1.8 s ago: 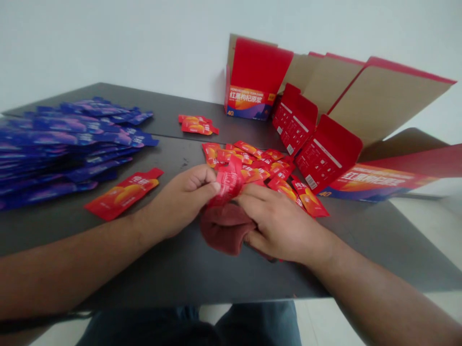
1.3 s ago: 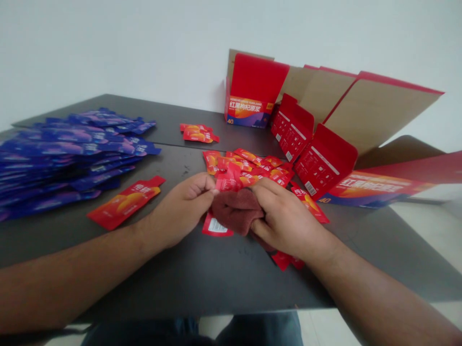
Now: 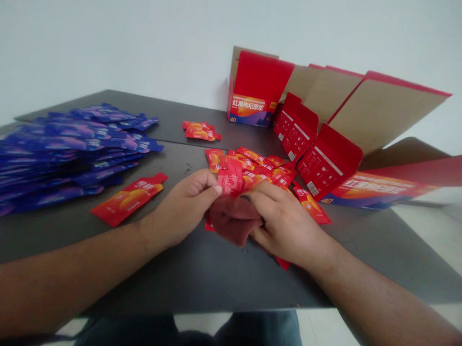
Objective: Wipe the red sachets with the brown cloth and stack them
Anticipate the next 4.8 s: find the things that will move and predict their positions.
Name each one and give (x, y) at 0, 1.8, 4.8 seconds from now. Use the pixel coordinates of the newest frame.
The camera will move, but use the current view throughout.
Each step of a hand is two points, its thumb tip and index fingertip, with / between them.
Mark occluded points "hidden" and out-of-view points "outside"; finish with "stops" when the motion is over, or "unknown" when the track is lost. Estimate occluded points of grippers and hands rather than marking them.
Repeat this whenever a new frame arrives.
brown cloth: (234, 219) (281, 165) (275, 173)
right hand: (249, 216)/(243, 214) (281, 166)/(279, 156) (273, 170)/(269, 156)

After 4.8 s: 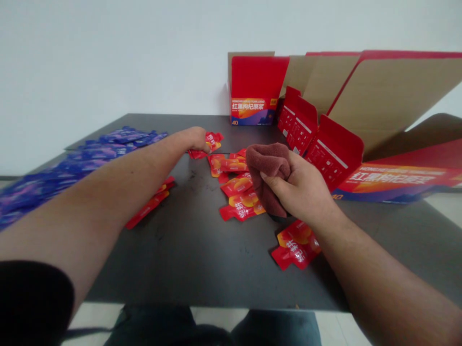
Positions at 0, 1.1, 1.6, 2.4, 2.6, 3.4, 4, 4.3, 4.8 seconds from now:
brown cloth: (268, 173) (264, 180) (264, 181) (265, 179) (267, 179) (273, 172) (269, 174) (270, 174) (285, 166)
small stack of red sachets: (207, 144) (138, 189) (145, 190) (162, 197) (164, 196) (145, 207) stops
red sachet: (217, 164) (217, 164) (217, 164) (217, 164) (217, 164) (219, 167) (200, 173) (197, 178) (212, 165)
left hand: (213, 156)/(206, 146) (144, 192)/(132, 182) (141, 186)/(137, 168) (164, 213)/(175, 198) (167, 215)/(177, 200) (214, 170)/(225, 165) (201, 175)/(201, 170) (196, 169)/(196, 173) (202, 153)/(199, 159)
right hand: (264, 171)/(261, 157) (259, 180)/(257, 165) (258, 180)/(257, 164) (259, 180)/(257, 166) (261, 178)/(259, 162) (267, 171)/(266, 154) (265, 173)/(264, 159) (264, 172)/(263, 159) (271, 159)/(268, 151)

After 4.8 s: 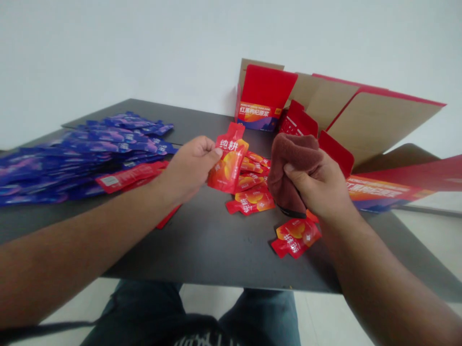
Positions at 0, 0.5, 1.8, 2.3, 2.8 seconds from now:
brown cloth: (292, 169) (251, 188) (253, 192) (229, 216) (250, 184)
red sachet: (228, 161) (223, 187) hidden (235, 183) (231, 203)
left hand: (219, 149)/(216, 154) (227, 170)/(220, 177) unknown
right hand: (283, 162)/(279, 155) (242, 190)/(235, 172) (249, 190)/(243, 178) (244, 205)/(236, 197) (258, 191)/(250, 185)

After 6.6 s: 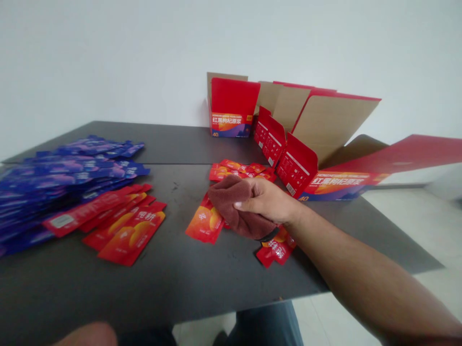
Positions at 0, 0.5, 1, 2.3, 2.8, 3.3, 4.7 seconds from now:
brown cloth: (237, 204) (235, 207) (241, 204) (221, 200) (221, 200) (210, 220) (221, 200)
red sachet: (206, 220) (205, 223) (211, 222) (204, 224) (204, 223) (204, 205) (204, 226)
right hand: (230, 210)/(218, 194) (231, 213)/(223, 202) (234, 208)/(228, 203) (234, 205)/(226, 201) (231, 207)/(224, 203) (225, 218)/(216, 211) (233, 205)/(230, 204)

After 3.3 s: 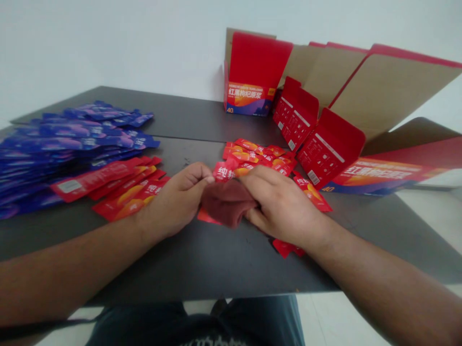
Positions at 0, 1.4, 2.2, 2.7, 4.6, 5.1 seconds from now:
brown cloth: (227, 202) (239, 181) (244, 174) (232, 194) (261, 188) (254, 195)
red sachet: (219, 185) (218, 208) (220, 204) (217, 210) (219, 203) (223, 212)
left hand: (217, 179)/(211, 188) (221, 185)/(212, 194) (220, 184)/(213, 194) (221, 186)/(215, 195) (223, 180)/(222, 193) (225, 191)/(218, 198)
right hand: (243, 201)/(233, 193) (253, 188)/(250, 186) (254, 184)/(252, 183) (253, 189)/(251, 189) (253, 193)/(248, 185) (244, 199)/(241, 190)

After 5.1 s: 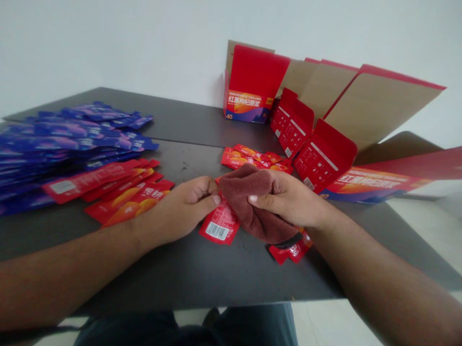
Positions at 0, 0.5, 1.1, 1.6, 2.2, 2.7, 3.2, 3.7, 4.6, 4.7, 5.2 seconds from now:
brown cloth: (253, 200) (240, 191) (232, 197) (220, 230) (227, 203) (222, 218) (227, 205) (241, 183) (251, 174) (246, 179) (229, 200)
red sachet: (221, 217) (219, 213) (218, 209) (222, 186) (221, 180) (220, 182) (220, 184) (220, 209) (221, 207) (220, 209) (216, 210)
left hand: (223, 196)/(216, 202) (222, 192)/(212, 200) (222, 189)/(211, 197) (217, 184)/(210, 193) (214, 182)/(207, 190) (213, 181)/(207, 189) (214, 185)/(208, 192) (219, 191)/(210, 199) (219, 194)/(211, 202) (219, 194)/(211, 202) (220, 189)/(209, 194)
right hand: (243, 204)/(240, 195) (250, 197)/(250, 195) (249, 204)/(247, 202) (242, 214)/(233, 211) (243, 209)/(235, 205) (242, 210)/(235, 207) (244, 208)/(237, 203) (252, 193)/(251, 190) (252, 182)/(250, 173) (251, 183)/(249, 175) (243, 205)/(238, 200)

